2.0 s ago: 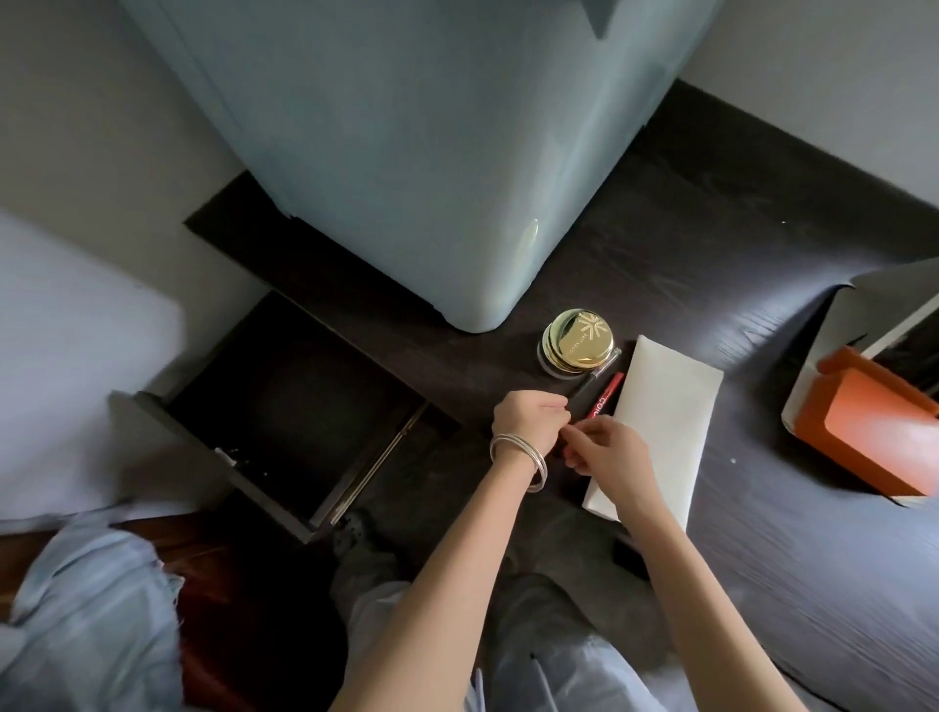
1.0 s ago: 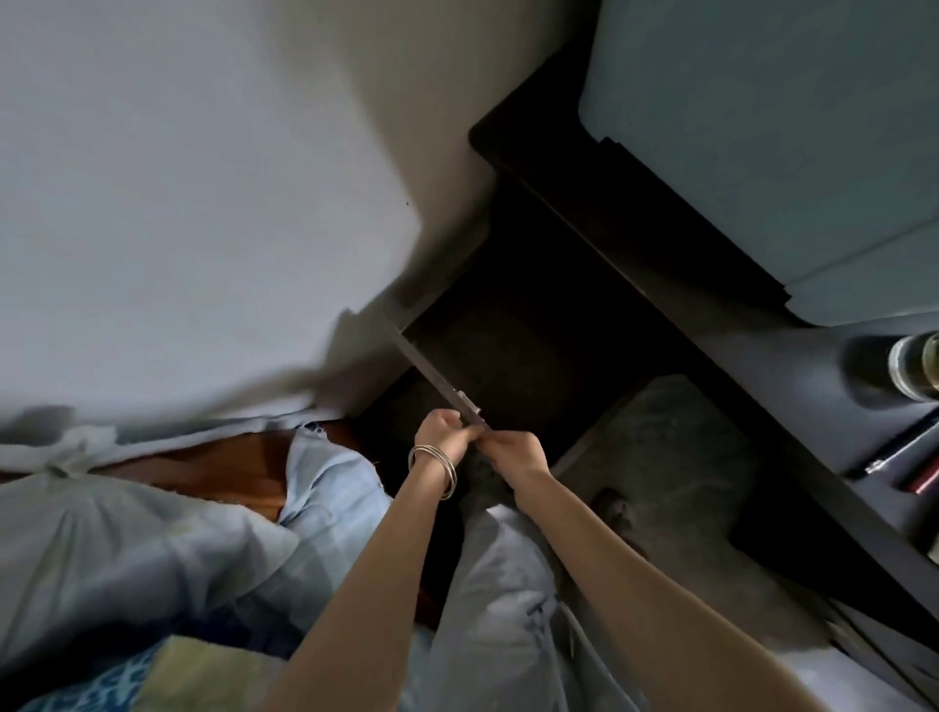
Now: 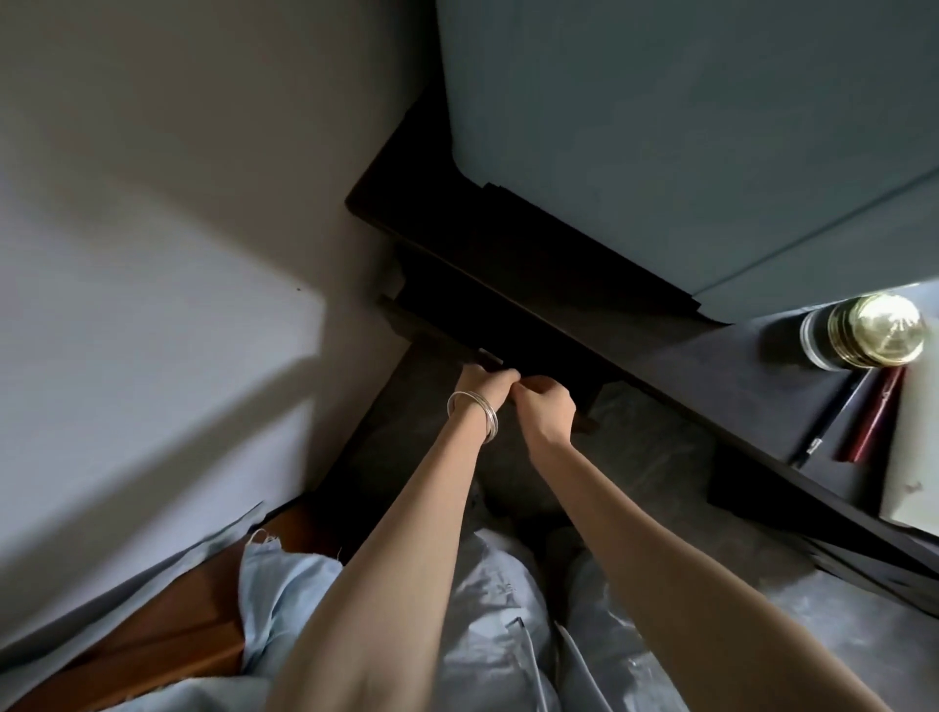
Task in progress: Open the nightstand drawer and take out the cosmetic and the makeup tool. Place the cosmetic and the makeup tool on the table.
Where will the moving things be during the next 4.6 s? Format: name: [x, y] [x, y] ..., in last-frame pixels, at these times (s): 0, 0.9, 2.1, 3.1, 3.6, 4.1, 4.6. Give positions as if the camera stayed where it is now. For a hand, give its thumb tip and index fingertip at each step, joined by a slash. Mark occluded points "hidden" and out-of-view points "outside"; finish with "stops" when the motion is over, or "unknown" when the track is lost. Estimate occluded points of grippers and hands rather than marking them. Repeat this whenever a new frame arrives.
dark wooden drawer: [491, 341] [515, 313] [868, 550] hidden hidden hidden hidden
left hand: [520, 373]/[493, 372] [547, 340]/[548, 339] outside outside outside outside outside
right hand: [518, 383]/[512, 380] [534, 357]/[525, 350] outside outside outside outside outside

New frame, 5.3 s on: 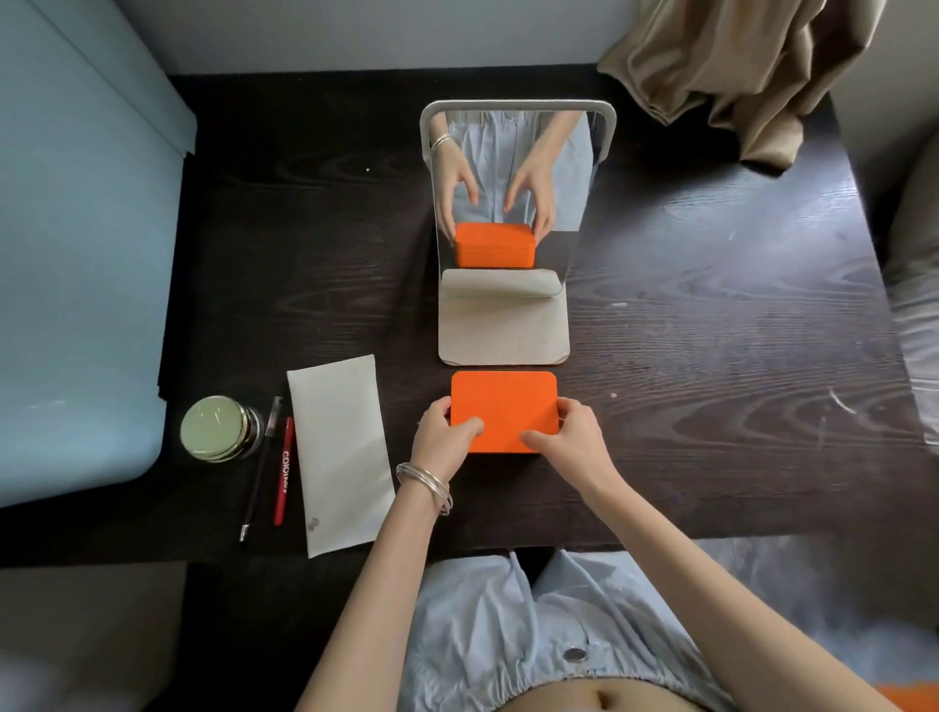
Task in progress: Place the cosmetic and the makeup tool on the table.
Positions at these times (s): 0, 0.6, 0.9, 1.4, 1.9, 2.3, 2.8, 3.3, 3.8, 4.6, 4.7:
orange tin box base: [503, 417] [501, 415] [498, 413] [494, 415] [493, 407] [506, 402] [519, 401] [510, 381] stops
orange tin lid: [503, 410] [510, 407] [510, 407] [512, 411] [515, 403] [583, 393] [607, 408] stops
pale blue lipstick with rose-gold end: hidden hidden hidden hidden hidden [534, 407] [534, 407] [530, 410] [513, 409] [610, 302] [608, 298]
left hand: [479, 421]/[458, 395] [476, 456]/[459, 367] [472, 456]/[463, 364] [481, 457]/[464, 370] [469, 452]/[465, 368] [471, 445]/[463, 359] [471, 445]/[463, 357] [485, 408]/[476, 373] [481, 401]/[471, 375] [481, 393]/[471, 378] [491, 396]/[474, 381]
right hand: [511, 435]/[540, 415] [446, 406]/[525, 357] [445, 405]/[518, 355] [443, 414]/[510, 365] [455, 408]/[515, 358] [579, 384]/[556, 364] [633, 400]/[651, 379] [533, 406]/[528, 392] [519, 409]/[524, 401] [597, 315]/[609, 303] [594, 310]/[606, 298]

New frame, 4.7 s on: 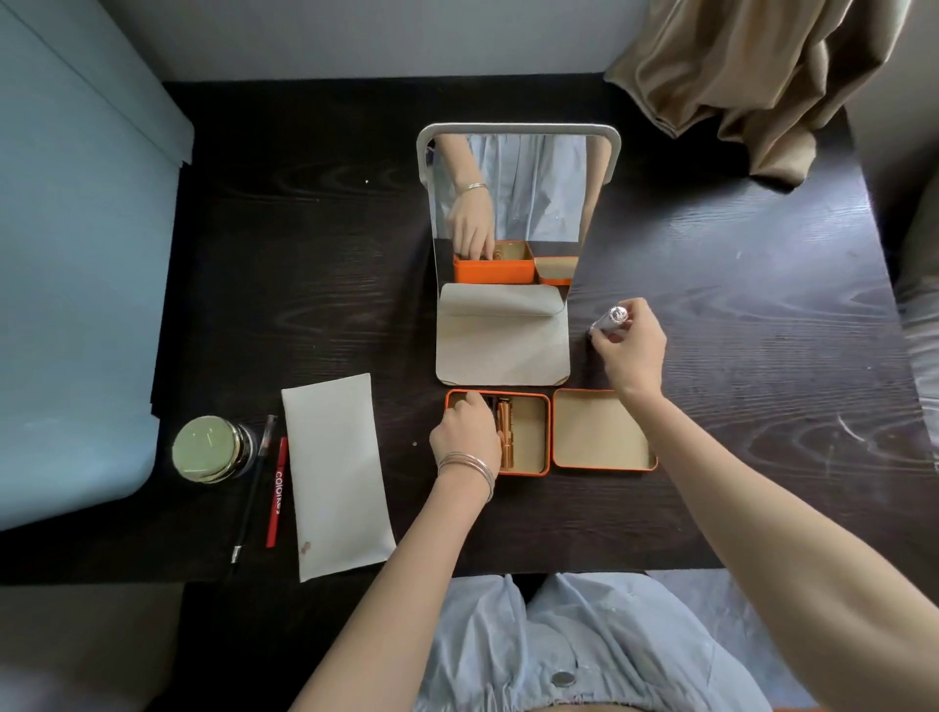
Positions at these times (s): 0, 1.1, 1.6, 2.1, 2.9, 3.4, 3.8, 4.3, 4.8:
orange tin box base: [508, 432] [508, 432] [508, 432] [508, 432] [508, 432] [508, 432] [508, 432] [492, 446] [490, 448]
orange tin lid: [603, 430] [603, 430] [603, 430] [601, 429] [562, 454] [497, 441] [497, 438] stops
gold lipstick tube: [505, 432] [518, 406] [682, 392] [663, 397] stops
left hand: [488, 419]/[471, 403] [398, 402]/[395, 385] [517, 464]/[523, 448] [502, 464]/[512, 451] [542, 433]/[536, 420] [444, 413]/[441, 408] [443, 415]/[435, 410] [447, 403]/[445, 374] [447, 389]/[446, 385]
right hand: [595, 332]/[608, 321] [516, 432]/[510, 417] [687, 420]/[680, 411] [618, 455]/[606, 430] [560, 434]/[562, 422] [536, 441]/[545, 431] [536, 428]/[553, 420] [540, 417]/[540, 383] [538, 405]/[541, 388]

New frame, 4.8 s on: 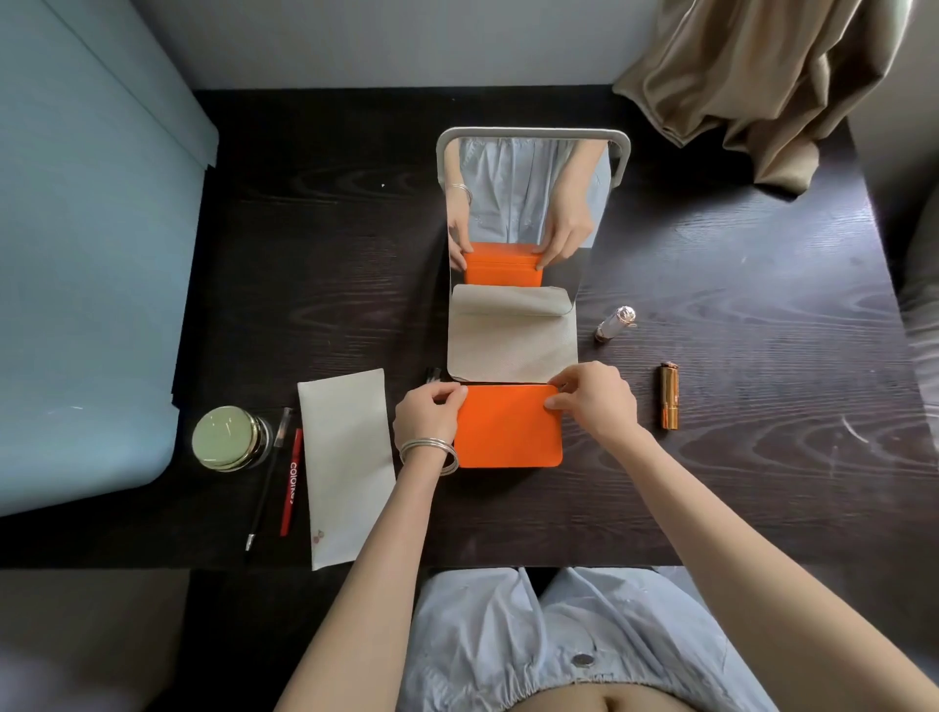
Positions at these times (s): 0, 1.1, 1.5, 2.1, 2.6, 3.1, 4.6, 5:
orange tin box base: [508, 424] [512, 448] [511, 448] [511, 452] [516, 459] [508, 442] [235, 248] [230, 239]
orange tin lid: [508, 426] [515, 448] [515, 448] [513, 455] [516, 458] [506, 438] [221, 239] [213, 230]
left hand: [459, 384]/[457, 381] [470, 439]/[461, 430] [470, 439]/[463, 430] [476, 461]/[460, 435] [475, 463]/[459, 439] [473, 433]/[453, 420] [213, 283]/[225, 300] [213, 258]/[237, 292]
right hand: [546, 400]/[550, 384] [563, 440]/[559, 427] [561, 441]/[562, 425] [567, 462]/[558, 436] [569, 472]/[564, 443] [556, 447]/[553, 410] [422, 358]/[417, 344] [366, 301]/[358, 287]

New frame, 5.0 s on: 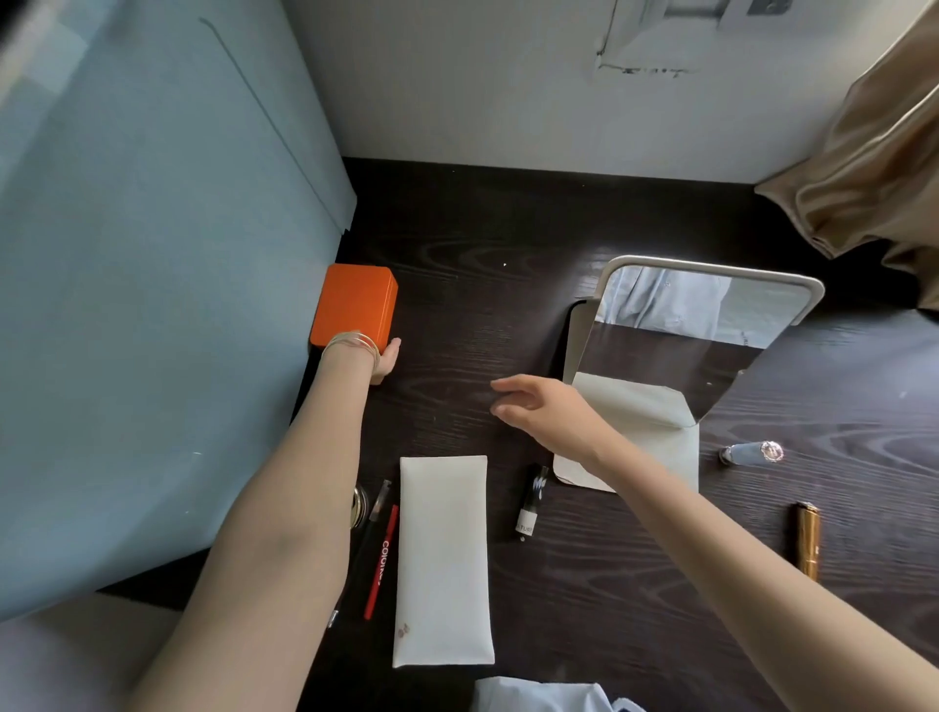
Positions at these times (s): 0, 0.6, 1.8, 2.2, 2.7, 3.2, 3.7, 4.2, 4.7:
red lipstick with white base: [527, 523] [527, 523] hidden [584, 530] [641, 563] [641, 561] [650, 558] [651, 545] [649, 546]
black patterned lipstick cap: [536, 489] [536, 489] [534, 481] [575, 489] [630, 520] [622, 521] [575, 502] [617, 526] [609, 518]
left hand: [342, 324]/[353, 354] [386, 325]/[391, 342] [543, 502]/[508, 473] [590, 510]/[584, 498] [639, 527]/[655, 525] [646, 542]/[644, 537] [584, 499]/[565, 466] [670, 549]/[671, 533] [663, 539]/[656, 528]
right hand: [499, 405]/[487, 384] [508, 391]/[496, 364] [690, 569]/[678, 551] [638, 567]/[622, 551] [640, 566]/[637, 586] [638, 574]/[634, 592] [644, 593]/[639, 576] [651, 584]/[647, 558] [670, 572]/[643, 553]

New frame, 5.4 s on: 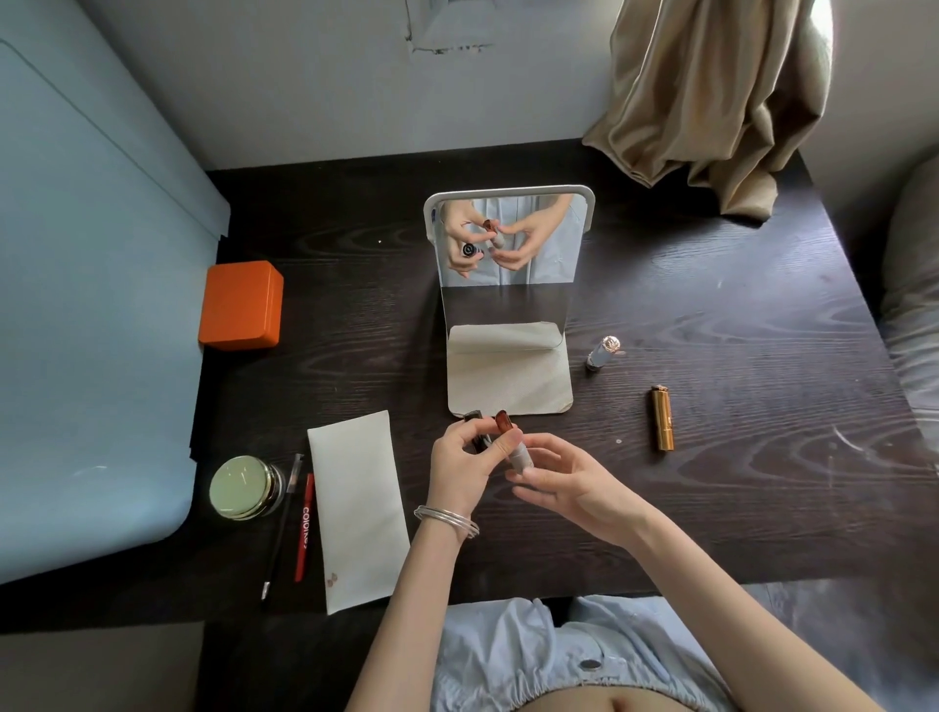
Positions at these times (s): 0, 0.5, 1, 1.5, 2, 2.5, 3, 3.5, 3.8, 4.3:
pale blue lipstick with rose-gold end: [603, 352] [603, 352] [603, 352] [603, 352] [603, 352] [603, 352] [609, 363] [606, 418] stops
red lipstick with white base: [514, 443] [509, 444] [525, 464] [489, 434] [489, 399] [548, 390] [558, 359] [596, 346] [593, 354] [589, 350]
black patterned lipstick cap: [475, 430] [474, 432] [505, 439] [526, 442] [554, 423] hidden hidden hidden hidden hidden
left hand: [517, 428]/[508, 423] [512, 428]/[507, 426] [532, 457]/[532, 449] [500, 435]/[492, 422] [504, 402]/[492, 393] [558, 401]/[549, 386] [566, 367]/[560, 356] [602, 352]/[598, 342] [598, 359]/[595, 350] [554, 388]/[551, 365]
right hand: [520, 470]/[504, 446] [520, 457]/[502, 450] [512, 445]/[493, 440] [522, 439]/[513, 437] [549, 410]/[555, 419] [607, 379]/[616, 355] [589, 370]/[588, 360] [593, 428]/[584, 407] [616, 374]/[606, 355] [580, 363]/[580, 350]

